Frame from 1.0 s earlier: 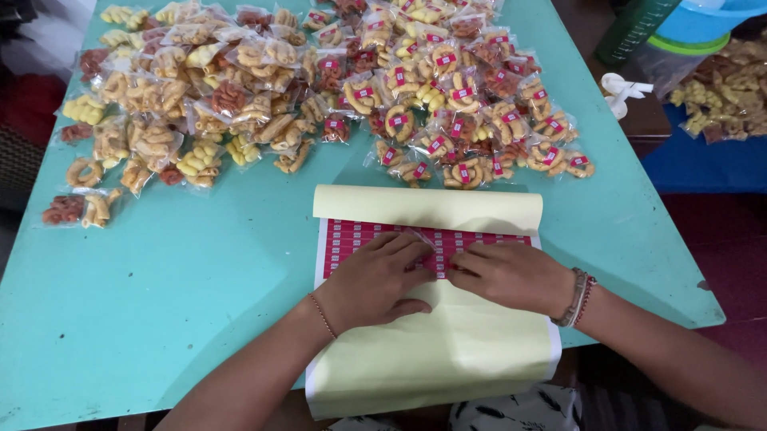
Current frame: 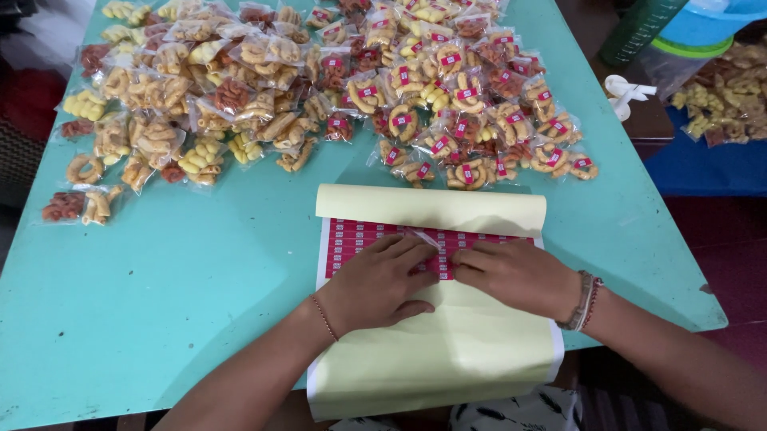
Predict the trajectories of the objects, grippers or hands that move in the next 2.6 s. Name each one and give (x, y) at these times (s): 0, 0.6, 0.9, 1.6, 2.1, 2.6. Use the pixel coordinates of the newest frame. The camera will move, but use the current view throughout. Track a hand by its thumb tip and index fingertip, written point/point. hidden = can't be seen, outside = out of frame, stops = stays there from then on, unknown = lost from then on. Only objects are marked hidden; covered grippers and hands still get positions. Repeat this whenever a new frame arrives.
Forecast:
left hand: (430, 307)/(432, 277) (432, 303)/(433, 274) (433, 305)/(438, 274) (437, 297)/(442, 274) (415, 296)/(431, 279) (439, 287)/(438, 277)
right hand: (469, 270)/(455, 270) (471, 271)/(463, 275) (472, 265)/(456, 265) (472, 281)/(462, 269) (476, 290)/(459, 275) (478, 293)/(455, 275)

